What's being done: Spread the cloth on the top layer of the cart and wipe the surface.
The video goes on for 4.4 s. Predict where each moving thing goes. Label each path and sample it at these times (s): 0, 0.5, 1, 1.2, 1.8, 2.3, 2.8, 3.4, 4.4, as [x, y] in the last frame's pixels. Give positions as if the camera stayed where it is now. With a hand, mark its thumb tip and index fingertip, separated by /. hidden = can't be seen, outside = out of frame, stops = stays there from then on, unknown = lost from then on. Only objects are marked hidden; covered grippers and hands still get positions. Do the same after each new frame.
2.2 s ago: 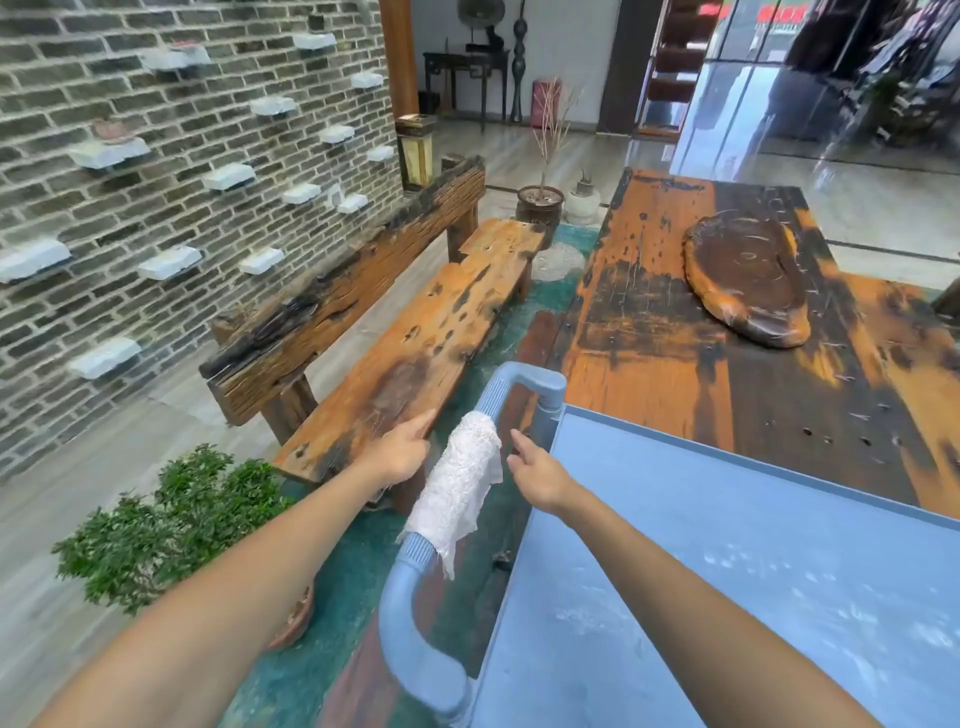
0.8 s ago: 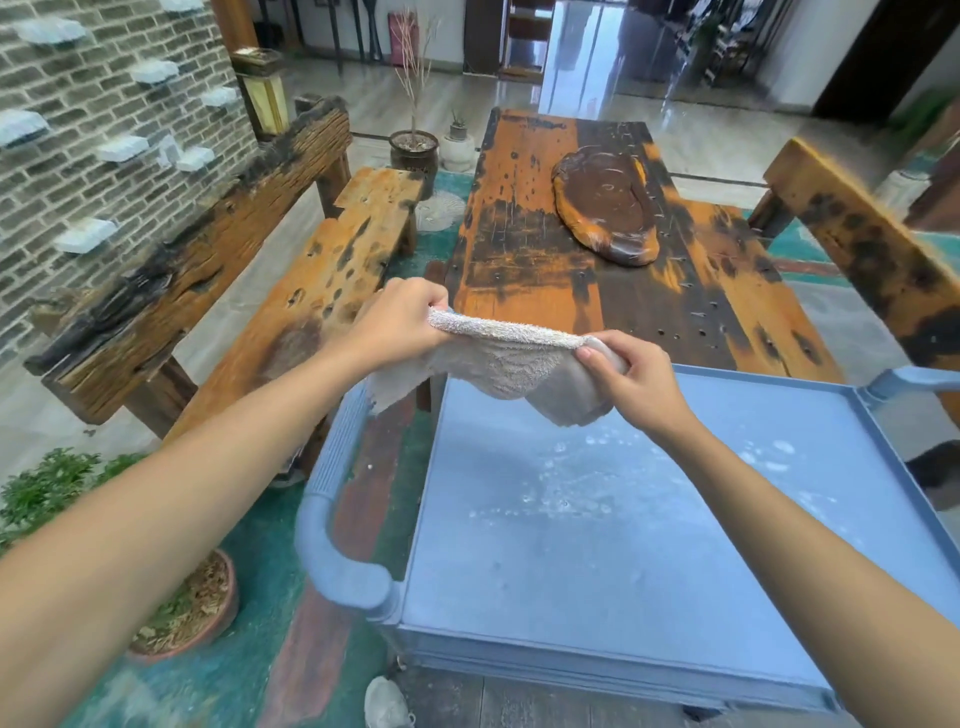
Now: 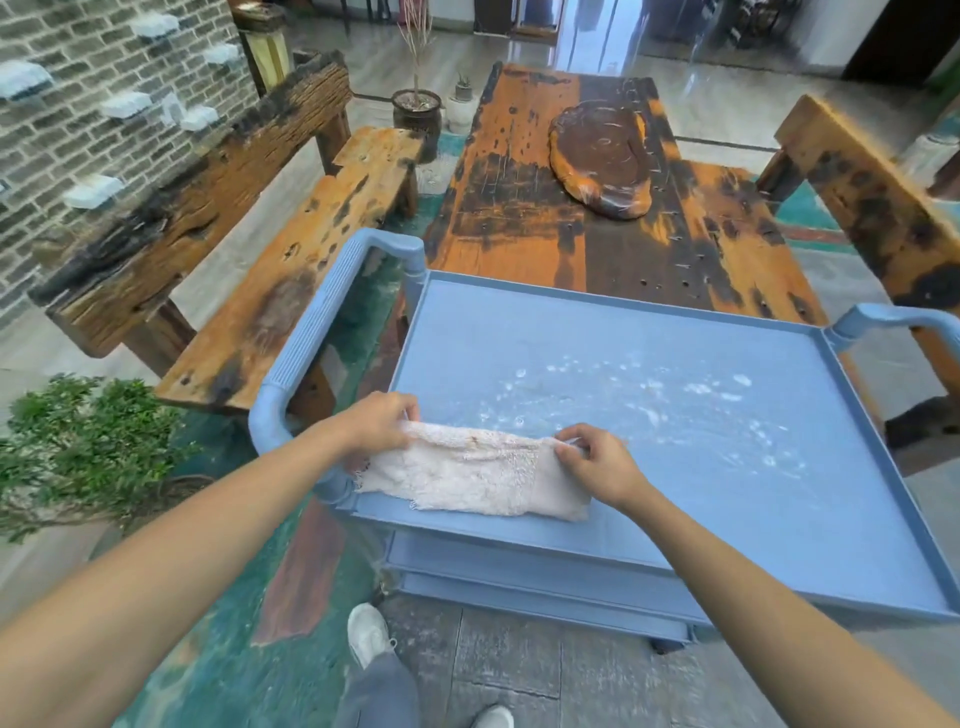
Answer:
white cloth: [477, 471] [458, 469] [454, 486] [452, 484] [474, 329] [470, 307] [519, 319] [618, 350] [780, 371]
left hand: [409, 440]/[413, 424] [409, 400]/[395, 392] [406, 335]/[403, 355] [404, 332]/[409, 325] [412, 327]/[411, 315] [448, 346]/[439, 316] [488, 342]/[462, 315] [594, 342]/[584, 317] [732, 367]/[724, 350]
right hand: [560, 450]/[555, 444] [471, 486]/[442, 467] [433, 510]/[400, 488] [427, 499]/[397, 472] [437, 328]/[439, 310] [440, 307]/[435, 283] [489, 312]/[489, 293] [597, 325]/[596, 314] [794, 339]/[805, 351]

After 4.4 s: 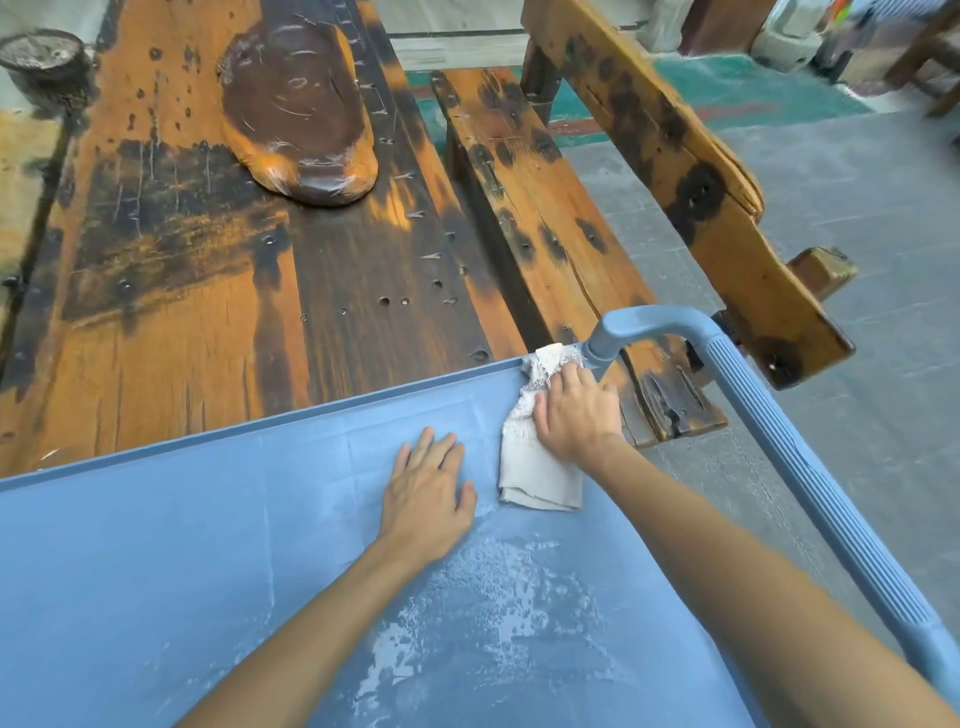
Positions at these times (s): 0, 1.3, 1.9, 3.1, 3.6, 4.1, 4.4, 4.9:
white cloth: [540, 432] [574, 513] [521, 534] [162, 608] [61, 670] outside outside outside
left hand: [468, 480]/[459, 439] [240, 558]/[246, 522] outside outside outside outside outside [79, 666]/[88, 633]
right hand: [541, 392]/[563, 392] [552, 501]/[535, 467] [501, 521]/[519, 480] [122, 608]/[135, 547] [25, 692]/outside outside outside outside

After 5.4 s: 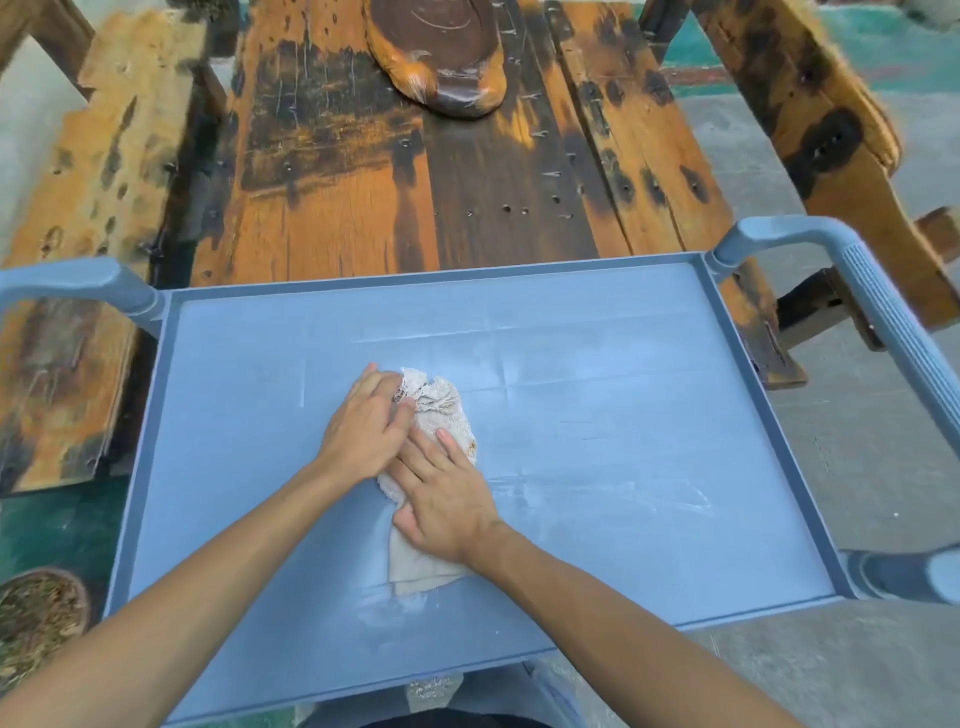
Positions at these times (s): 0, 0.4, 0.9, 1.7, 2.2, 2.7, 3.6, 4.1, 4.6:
white cloth: [429, 477] [512, 453] [633, 412] [697, 446] [717, 493] [684, 495] [427, 508] [285, 549] [251, 594]
left hand: [405, 400]/[400, 379] [504, 383]/[495, 356] [564, 394]/[554, 369] [551, 413]/[553, 379] [546, 420]/[549, 383] [356, 435]/[365, 403] [159, 457]/[133, 416] [131, 459]/[154, 479] [168, 489]/[176, 471]
right hand: [405, 502]/[385, 449] [489, 469]/[475, 420] [617, 419]/[609, 371] [724, 417]/[729, 436] [748, 456]/[763, 484] [665, 470]/[669, 433] [383, 507]/[419, 445] [156, 598]/[188, 532] [167, 705]/[202, 711]

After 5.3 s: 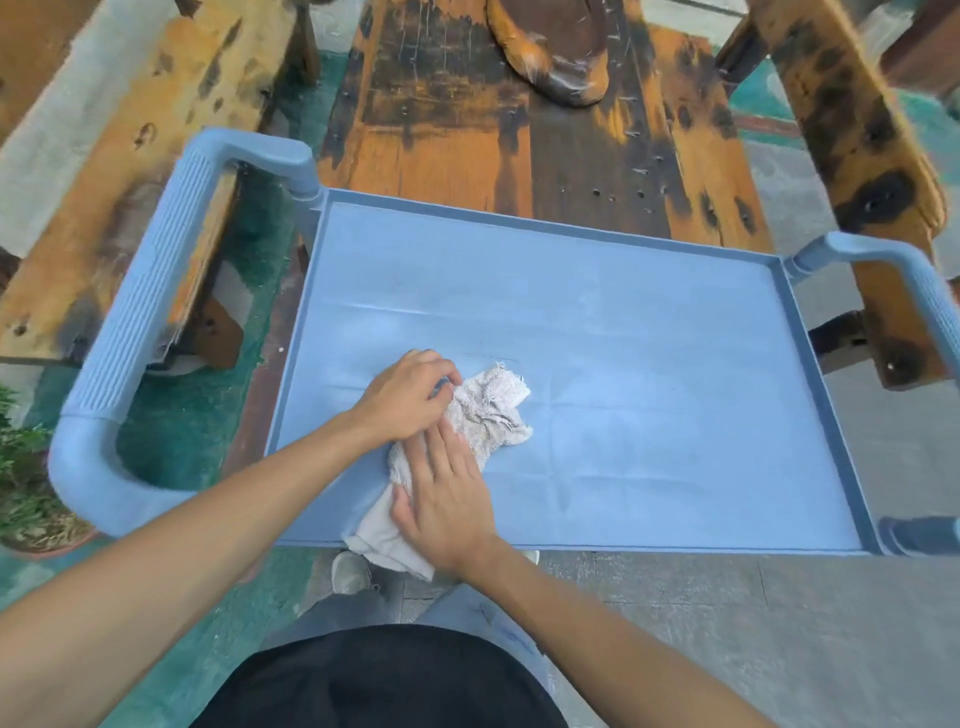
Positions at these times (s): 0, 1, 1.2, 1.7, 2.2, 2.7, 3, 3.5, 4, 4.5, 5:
white cloth: [442, 462] [703, 473] [742, 463] [788, 465] [758, 400] [673, 325] [609, 305] [492, 290] [421, 329] [468, 396] [583, 386]
left hand: [445, 384]/[457, 384] [657, 422]/[658, 418] [690, 431]/[688, 425] [710, 442]/[709, 433] [705, 418]/[696, 412] [588, 349]/[584, 344] [493, 348]/[493, 344] [376, 353]/[378, 357] [328, 339]/[332, 343] [424, 336]/[424, 343] [568, 370]/[568, 360]
right hand: [400, 487]/[414, 427] [719, 521]/[682, 476] [787, 515]/[745, 485] [805, 488]/[820, 487] [752, 380]/[773, 398] [645, 292]/[681, 269] [568, 270]/[612, 246] [444, 277]/[475, 242] [335, 347]/[341, 331] [433, 442]/[445, 434] [606, 453]/[579, 412]

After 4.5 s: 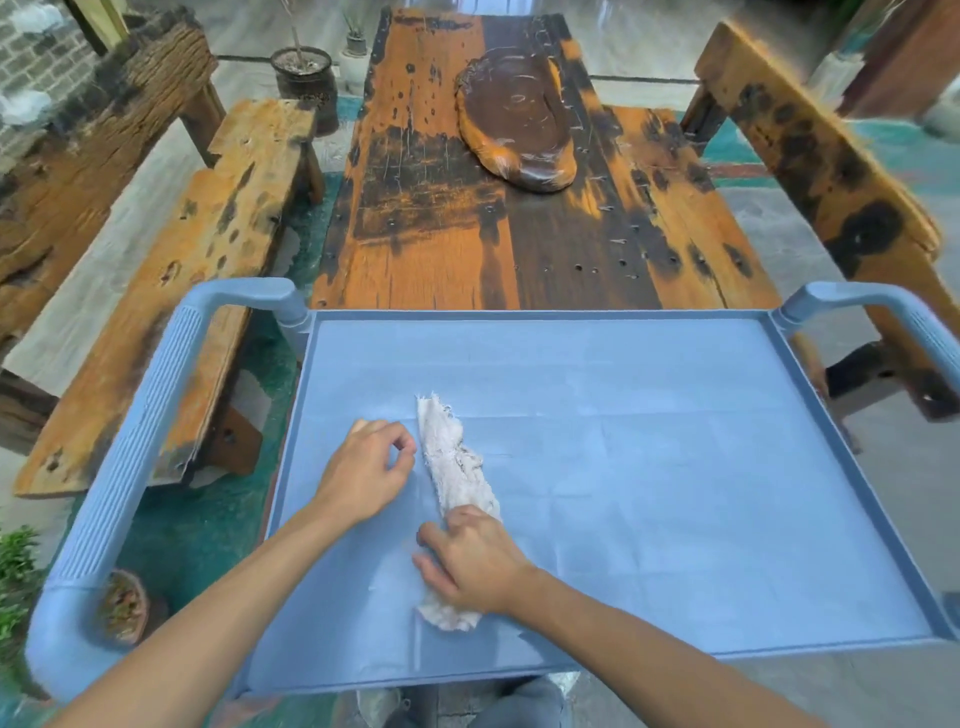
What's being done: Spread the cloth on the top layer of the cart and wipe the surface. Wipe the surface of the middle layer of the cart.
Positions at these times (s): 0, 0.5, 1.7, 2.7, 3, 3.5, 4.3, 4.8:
white cloth: [458, 503] [578, 476] [798, 602] outside [457, 635] [423, 636] [392, 581] [399, 438]
left hand: [406, 449]/[407, 455] [558, 462]/[558, 449] [789, 620]/[772, 594] outside [439, 657]/[425, 652] [346, 564]/[343, 565] [335, 557]/[342, 546] [368, 565]/[363, 572]
right hand: [424, 559]/[438, 547] [612, 547]/[577, 504] [886, 708]/[842, 658] outside [504, 638]/[465, 633] [428, 634]/[398, 616] [373, 572]/[340, 591] [381, 436]/[367, 415]

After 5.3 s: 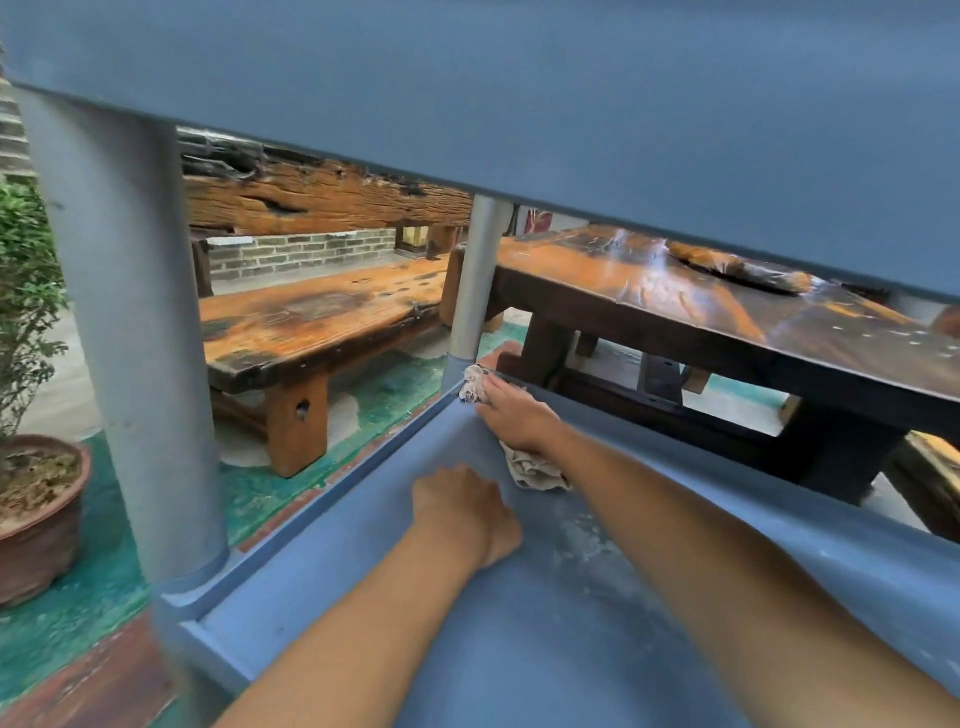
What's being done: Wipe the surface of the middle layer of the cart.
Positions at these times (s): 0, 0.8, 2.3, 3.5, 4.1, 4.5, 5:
white cloth: [518, 432] [740, 532] outside outside [855, 635] [629, 527] [516, 512]
left hand: [503, 501]/[477, 493] [524, 491]/[485, 475] [555, 507]/[525, 491] [513, 510]/[521, 488] [430, 438]/[410, 436] [394, 434]/[393, 436] [396, 428]/[404, 443]
right hand: [479, 402]/[484, 378] [712, 492]/[721, 469] outside outside [792, 567]/[808, 546] [570, 480]/[613, 449] [440, 479]/[447, 457]

